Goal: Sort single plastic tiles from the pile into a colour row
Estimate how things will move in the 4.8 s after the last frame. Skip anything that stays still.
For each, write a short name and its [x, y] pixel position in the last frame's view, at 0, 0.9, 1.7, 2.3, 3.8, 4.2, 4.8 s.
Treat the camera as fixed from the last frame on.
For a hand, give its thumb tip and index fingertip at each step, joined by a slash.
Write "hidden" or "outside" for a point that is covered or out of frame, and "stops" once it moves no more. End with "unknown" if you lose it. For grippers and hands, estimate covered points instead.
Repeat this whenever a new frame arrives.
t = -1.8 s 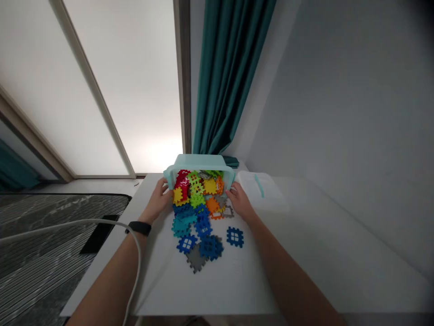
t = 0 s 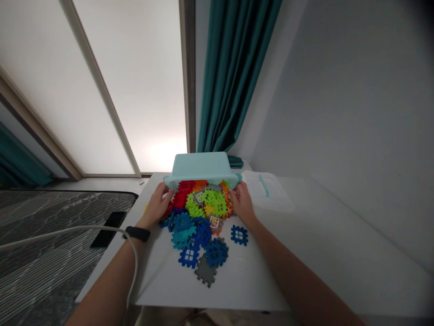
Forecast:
mint plastic storage box: [202, 168] [208, 167] [207, 161] [203, 157] [161, 168] [156, 166] [156, 166]
translucent box lid with mint handle: [264, 189] [264, 189] [264, 189] [264, 189] [264, 189] [264, 189] [260, 172]
left hand: [174, 191]/[176, 185] [178, 186]/[179, 185] [175, 179]/[177, 176] [173, 170]/[173, 164] [137, 160]/[133, 159] [184, 169]/[187, 170] [215, 179]/[216, 182]
right hand: [230, 191]/[228, 187] [234, 187]/[232, 183] [234, 181]/[233, 177] [229, 172]/[227, 169] [187, 180]/[186, 186] [221, 179]/[217, 180] [267, 174]/[267, 178]

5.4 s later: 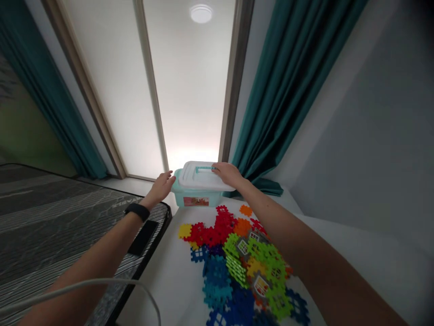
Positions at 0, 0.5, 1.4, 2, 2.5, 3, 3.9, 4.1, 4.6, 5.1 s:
translucent box lid with mint handle: [204, 175] [196, 178] stops
pile of colourful plastic tiles: [239, 263] [239, 263] [239, 265] [235, 260] [232, 259] [231, 260] [233, 261] [234, 262] [234, 260] [231, 254]
left hand: [174, 176]/[175, 173] [172, 182]/[174, 178] outside/[261, 278] [237, 275]/[240, 256] [233, 241]/[231, 228] [221, 231]/[223, 222] [220, 231]/[221, 216] [240, 250]/[244, 232] outside/[275, 307] [256, 311]/[260, 281]
right hand: [213, 170]/[211, 171] [202, 175]/[202, 176] outside/[264, 284] [257, 283]/[251, 254] [254, 255]/[252, 235] [265, 255]/[257, 236] [283, 267]/[276, 244] [302, 259]/[291, 242] outside/[275, 306] [271, 322]/[266, 280]

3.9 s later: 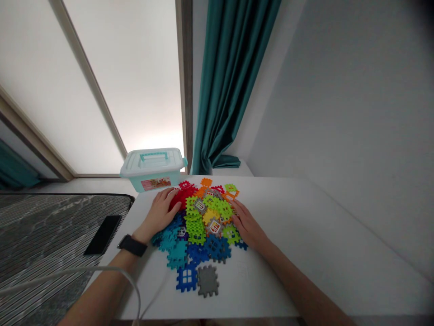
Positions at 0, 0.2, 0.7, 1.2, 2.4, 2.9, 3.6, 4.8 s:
solid turquoise tile: hidden hidden [145, 237] [145, 237] [160, 213] [186, 210] [183, 203] hidden
left hand: [180, 203]/[181, 191] [198, 213]/[201, 198] [210, 300]/[223, 245] [211, 253]/[214, 231] [161, 218]/[166, 209] [184, 216]/[189, 209] [167, 206]/[165, 195] [198, 213]/[202, 202]
right hand: [233, 216]/[228, 202] [245, 206]/[239, 197] [225, 287]/[224, 244] [224, 256]/[219, 229] [219, 218]/[211, 209] [195, 232]/[192, 220] [210, 216]/[204, 208] [223, 207]/[220, 198]

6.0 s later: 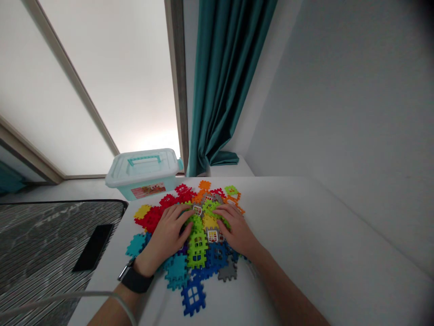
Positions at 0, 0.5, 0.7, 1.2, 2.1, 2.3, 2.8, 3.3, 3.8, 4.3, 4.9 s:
grey tile with white window: [197, 209] [197, 209] [197, 209] [197, 209] [197, 209] [196, 207] [201, 214] [214, 227] [215, 224] [210, 217] [212, 217]
left hand: [190, 223]/[196, 215] [189, 222]/[194, 218] [185, 220]/[190, 217] [186, 220]/[189, 220] [198, 206]/[195, 206] [196, 202]/[193, 206] [196, 213]/[195, 213] [215, 239]/[215, 229] [216, 243]/[212, 226] [207, 228]/[206, 221] [209, 231]/[208, 211]
right hand: [219, 221]/[211, 215] [218, 225]/[210, 218] [227, 215]/[220, 206] [221, 219]/[214, 214] [221, 221]/[213, 217] [221, 220]/[213, 219] [219, 223]/[212, 219] [221, 222]/[216, 225] [225, 221]/[218, 220] [219, 232]/[213, 214] [219, 228]/[215, 217]

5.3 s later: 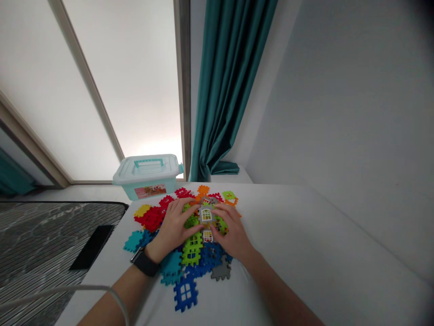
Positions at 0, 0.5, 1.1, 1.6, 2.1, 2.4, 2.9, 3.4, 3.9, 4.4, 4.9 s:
grey tile with white window: [207, 215] [206, 214] [206, 214] [207, 215] [233, 211] [256, 215] [252, 200] [251, 199] [251, 199] [249, 195] [245, 188]
left hand: [201, 224]/[201, 206] [199, 223]/[200, 206] [201, 224]/[199, 206] [203, 225]/[201, 207] [201, 222]/[202, 211] [201, 222]/[203, 214] [200, 222]/[204, 213] [200, 222]/[204, 214] stops
right hand: [215, 225]/[211, 213] [216, 222]/[210, 215] [217, 223]/[209, 214] [213, 225]/[208, 215] [238, 221]/[233, 211] [261, 222]/[257, 219] [256, 206]/[251, 200] [253, 212]/[248, 204] [253, 212]/[247, 205] [251, 210]/[246, 200] [245, 200]/[241, 191]

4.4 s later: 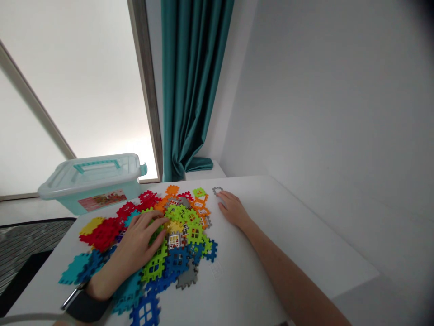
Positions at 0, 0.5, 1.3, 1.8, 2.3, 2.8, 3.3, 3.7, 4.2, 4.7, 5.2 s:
lime green window tile: hidden hidden hidden hidden [150, 220] [150, 220] [150, 220] [150, 220] [153, 221] [159, 222] [162, 225]
left hand: [162, 231]/[168, 222] [162, 230]/[167, 222] [162, 230]/[167, 222] [161, 230]/[166, 222] [148, 219]/[153, 214] [133, 221]/[136, 220] [150, 234]/[148, 229] [149, 238]/[149, 228] [150, 226]/[150, 225] [153, 221]/[149, 220] [154, 221]/[155, 219]
right hand: [220, 204]/[216, 195] [215, 196]/[212, 187] [215, 196]/[211, 187] [216, 196]/[212, 187] [187, 212]/[179, 204] [169, 231]/[162, 223] [174, 233]/[165, 224] [174, 234]/[165, 225] [175, 235]/[165, 227] [173, 229]/[168, 211] [174, 231]/[170, 218]

